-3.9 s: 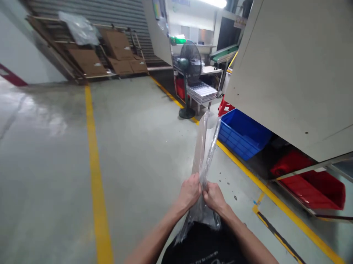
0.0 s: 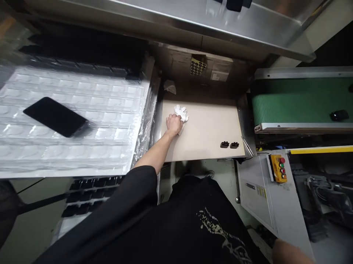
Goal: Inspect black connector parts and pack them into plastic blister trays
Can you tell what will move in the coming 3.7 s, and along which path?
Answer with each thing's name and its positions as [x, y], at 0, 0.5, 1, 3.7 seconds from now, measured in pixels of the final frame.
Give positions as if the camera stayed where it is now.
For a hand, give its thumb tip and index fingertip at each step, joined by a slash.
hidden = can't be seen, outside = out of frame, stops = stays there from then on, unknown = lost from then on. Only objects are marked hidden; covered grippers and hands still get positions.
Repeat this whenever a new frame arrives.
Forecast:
white glove: [181, 116] [181, 135] [183, 145] [226, 138]
left hand: [184, 121]/[183, 121] [182, 137]/[178, 138] [186, 157]/[184, 158] [215, 154]/[217, 156]

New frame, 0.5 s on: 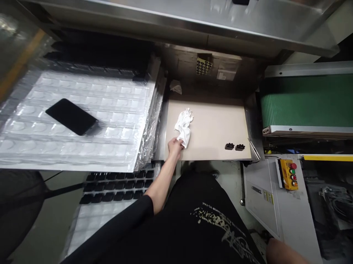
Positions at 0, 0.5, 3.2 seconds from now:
white glove: [185, 136] [187, 146] [229, 142]
left hand: [185, 137]/[182, 138] [189, 158]/[187, 159] [218, 158]/[219, 160]

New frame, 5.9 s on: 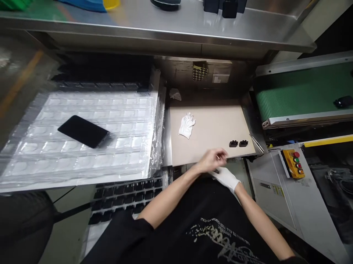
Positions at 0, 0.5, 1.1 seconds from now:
white glove: [187, 125] [189, 127] [186, 159]
left hand: [219, 159]/[221, 154] [190, 131]/[189, 131] [185, 168]/[180, 169]
right hand: [216, 174]/[216, 170] [233, 185]/[229, 184] [185, 172]/[193, 171]

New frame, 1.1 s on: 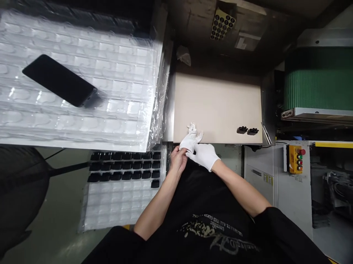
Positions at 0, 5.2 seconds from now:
right hand: [187, 153]/[195, 153] outside

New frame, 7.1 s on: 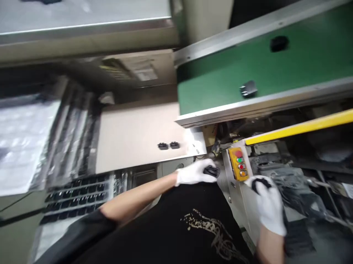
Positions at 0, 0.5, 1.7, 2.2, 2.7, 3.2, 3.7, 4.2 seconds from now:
black connector part: [163, 146] [163, 146] [176, 164] outside outside outside hidden hidden
black connector part: [175, 145] [175, 145] [206, 183] outside outside outside hidden hidden
black connector part: [211, 171] [107, 151] [111, 155] hidden hidden hidden hidden hidden
black connector part: [260, 184] [134, 150] stops
left hand: [216, 180]/[215, 173] [123, 153]/[125, 150] [177, 159]/[176, 159] outside outside outside outside/[350, 197] outside/[352, 196]
right hand: [233, 177]/[232, 176] [129, 154]/[133, 150] [207, 175]/[204, 176] outside outside outside outside outside

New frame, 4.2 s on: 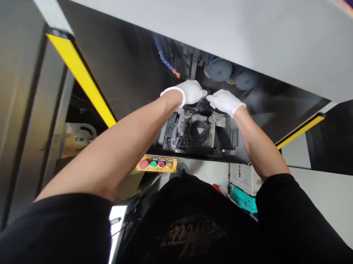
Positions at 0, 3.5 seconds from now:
left hand: [206, 93]/[198, 95] outside
right hand: [204, 97]/[211, 101] [124, 226]/[135, 209]

